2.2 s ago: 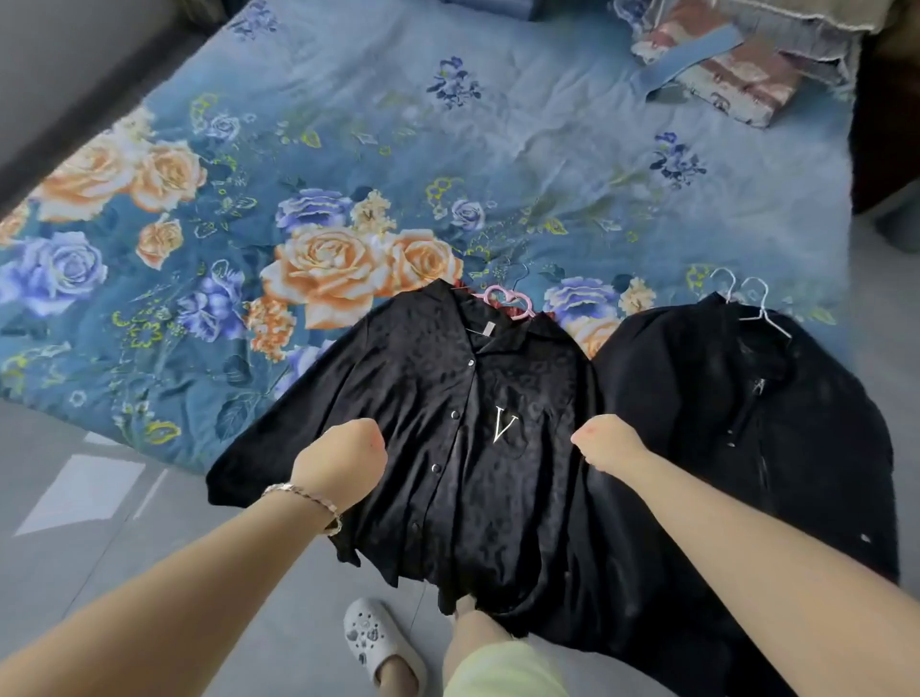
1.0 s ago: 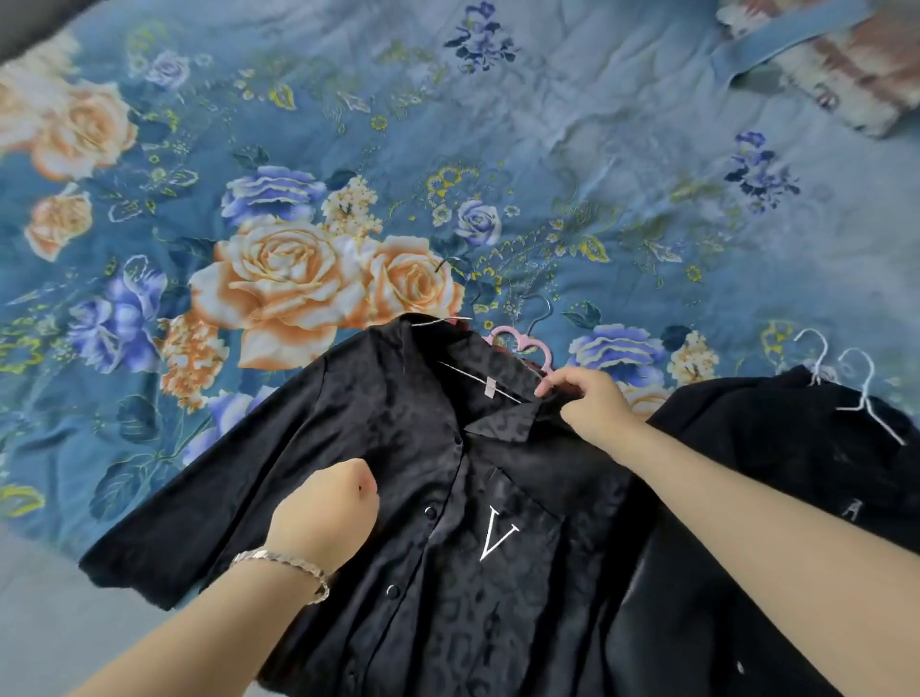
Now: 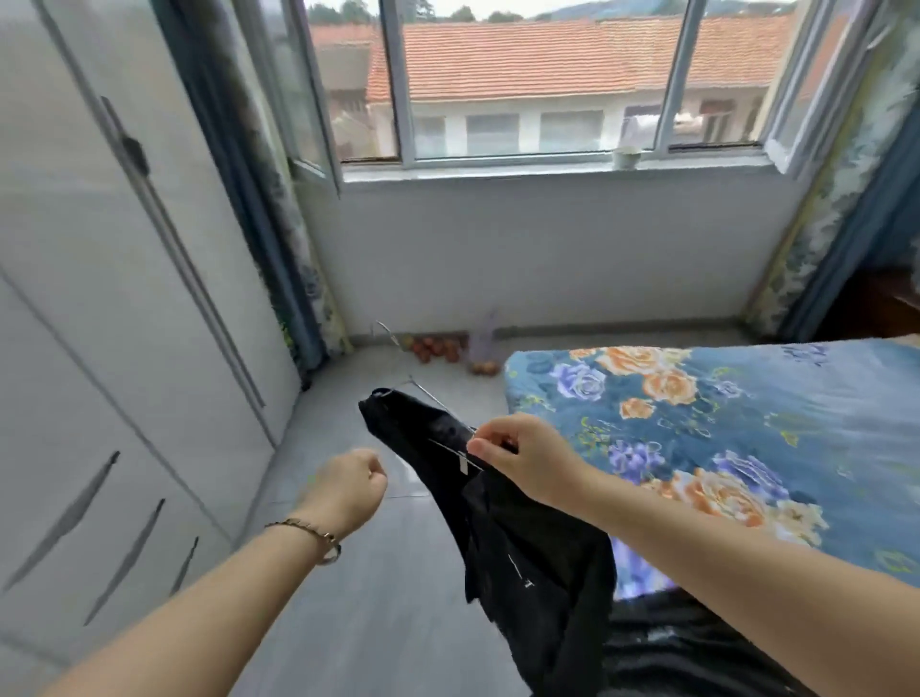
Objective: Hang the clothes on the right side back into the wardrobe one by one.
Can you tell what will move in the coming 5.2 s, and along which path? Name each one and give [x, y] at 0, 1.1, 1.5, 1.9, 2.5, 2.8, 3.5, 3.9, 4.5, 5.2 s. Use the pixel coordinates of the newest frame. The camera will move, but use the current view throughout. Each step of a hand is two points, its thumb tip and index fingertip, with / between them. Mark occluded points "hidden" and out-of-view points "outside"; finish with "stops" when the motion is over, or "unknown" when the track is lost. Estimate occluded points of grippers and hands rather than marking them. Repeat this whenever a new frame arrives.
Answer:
black satin shirt with V logo: [525, 560] outside hidden hidden hidden hidden hidden hidden hidden hidden

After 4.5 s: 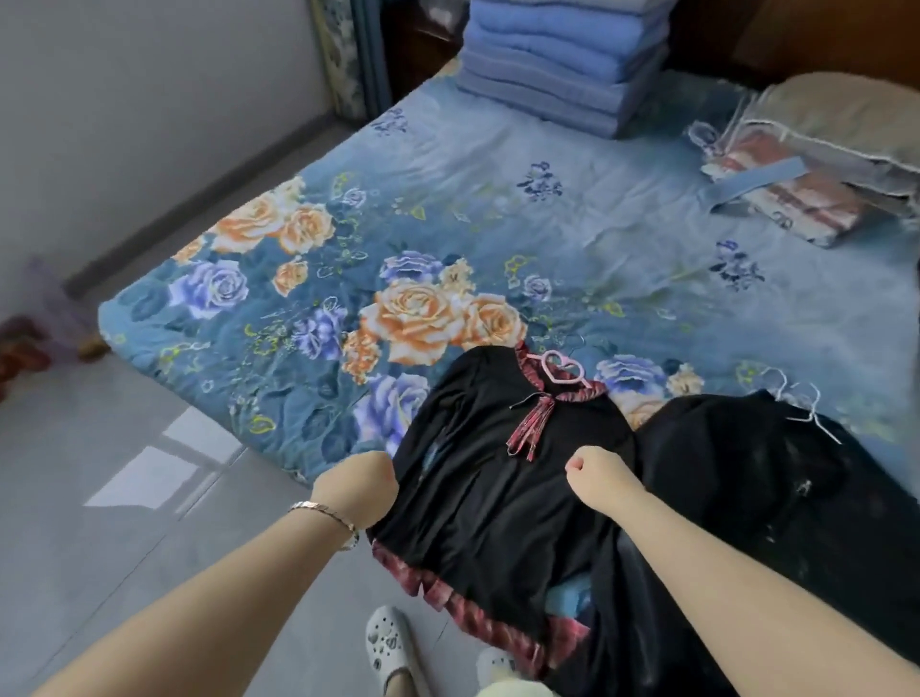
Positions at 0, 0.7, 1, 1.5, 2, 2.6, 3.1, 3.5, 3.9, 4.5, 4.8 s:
black top with red ruffled trim: [503, 496] [503, 496] [514, 487] [523, 468] [489, 575] outside hidden hidden hidden hidden hidden
left hand: [374, 470]/[381, 482] [501, 392]/[504, 398] [500, 395]/[501, 402] [492, 388]/[493, 397] [332, 515]/[341, 529] unknown
right hand: [574, 467]/[567, 470] [597, 408]/[603, 402] [578, 386]/[592, 387] [572, 381]/[584, 382] [427, 455]/[424, 463] unknown

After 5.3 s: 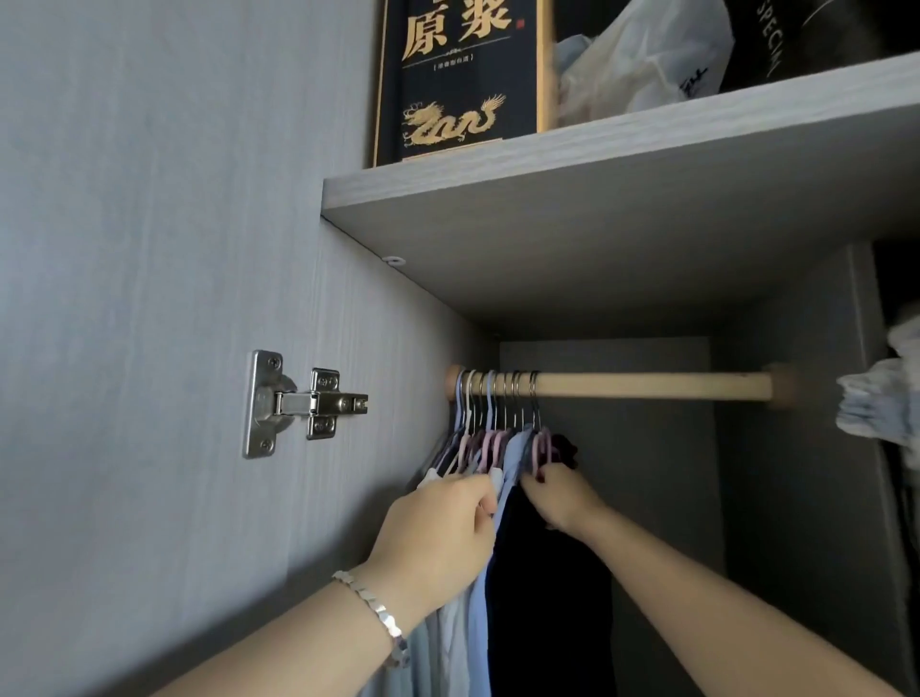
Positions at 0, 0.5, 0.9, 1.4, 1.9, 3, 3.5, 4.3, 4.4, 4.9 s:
black top with red ruffled trim: [553, 604] outside stops
left hand: [482, 495]/[496, 499] outside unknown
right hand: [522, 469]/[527, 497] outside unknown

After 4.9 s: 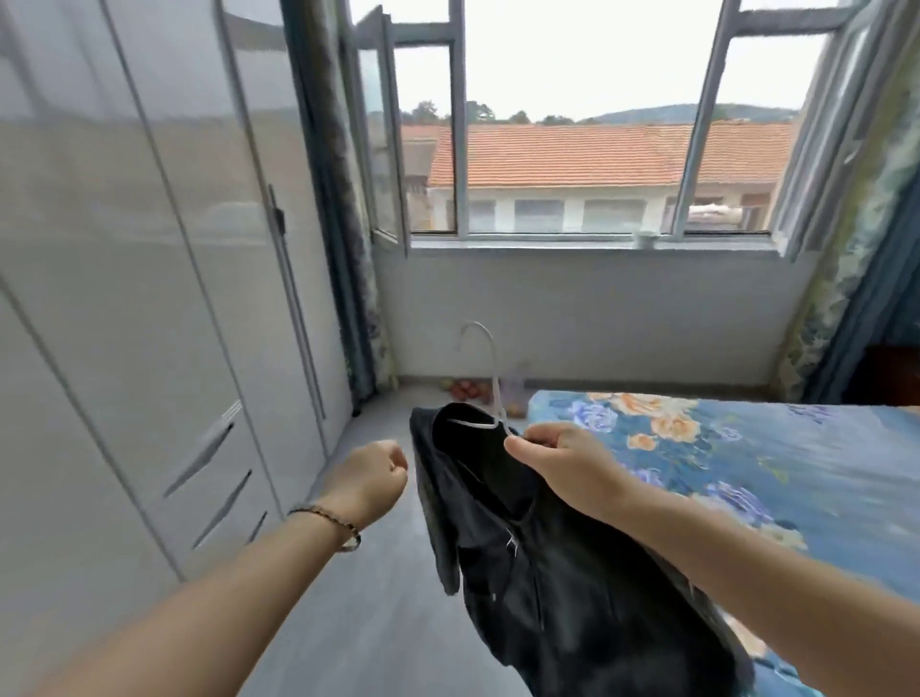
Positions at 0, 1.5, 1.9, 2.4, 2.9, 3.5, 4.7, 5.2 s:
black leather jacket: [575, 596] outside outside hidden outside outside stops
right hand: [507, 437]/[548, 462] outside unknown

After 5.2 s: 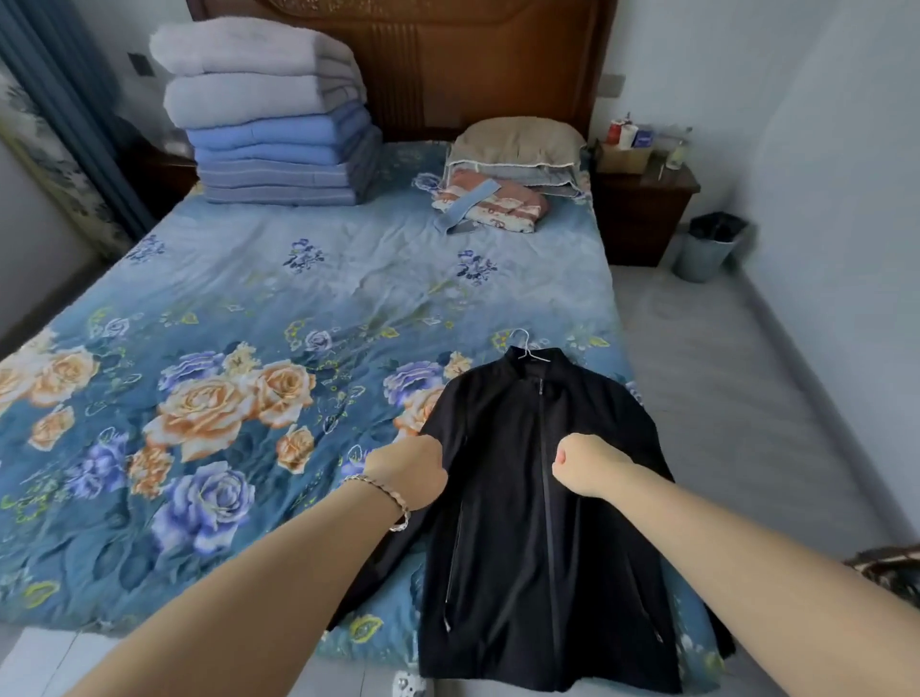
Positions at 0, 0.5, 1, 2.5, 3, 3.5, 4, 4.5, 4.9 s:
black fabric zip jacket: [543, 517] [543, 517] [548, 477] [444, 465] outside hidden hidden hidden hidden
left hand: [428, 465]/[426, 473] [488, 386]/[491, 393] [497, 387]/[500, 390] [182, 469]/[204, 489] unknown
right hand: [564, 463]/[567, 475] [592, 400]/[590, 408] [552, 369]/[558, 354] [305, 334]/[357, 328] unknown

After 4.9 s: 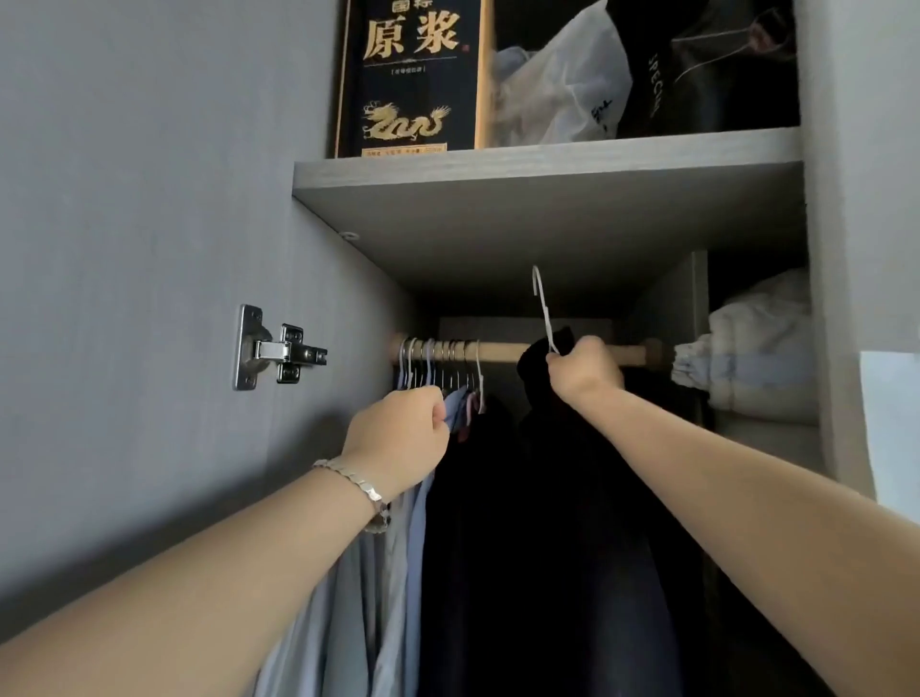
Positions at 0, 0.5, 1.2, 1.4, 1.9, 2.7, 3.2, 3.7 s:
black satin shirt with V logo: hidden hidden [482, 460] [482, 460] [482, 460] [482, 460] [517, 557] [560, 554]
black top with red ruffled trim: hidden hidden [517, 560] [518, 563] [536, 547] [581, 543] [602, 465] [602, 465]
black leather jacket: [482, 560] [482, 560] [597, 587] [595, 590] [623, 575] [632, 456] stops
black fabric zip jacket: [604, 560] [508, 534] [681, 601] [665, 468] stops
light blue shirt: [415, 560] [415, 560] [415, 560] [415, 560] [415, 560] [415, 560] [415, 560] [507, 543]
left hand: [430, 410]/[439, 416] [467, 428]/[455, 431] [587, 480]/[558, 445] [575, 468]/[563, 443] [545, 481]/[543, 426] [561, 454]/[559, 446] [518, 470]/[516, 449] [519, 468]/[519, 453]
right hand: [553, 350]/[561, 358] [488, 438]/[509, 415] [628, 413]/[624, 404] [559, 438]/[576, 443] [634, 437]/[631, 432] [599, 414]/[599, 415] [502, 416]/[500, 435] [587, 422]/[586, 406]

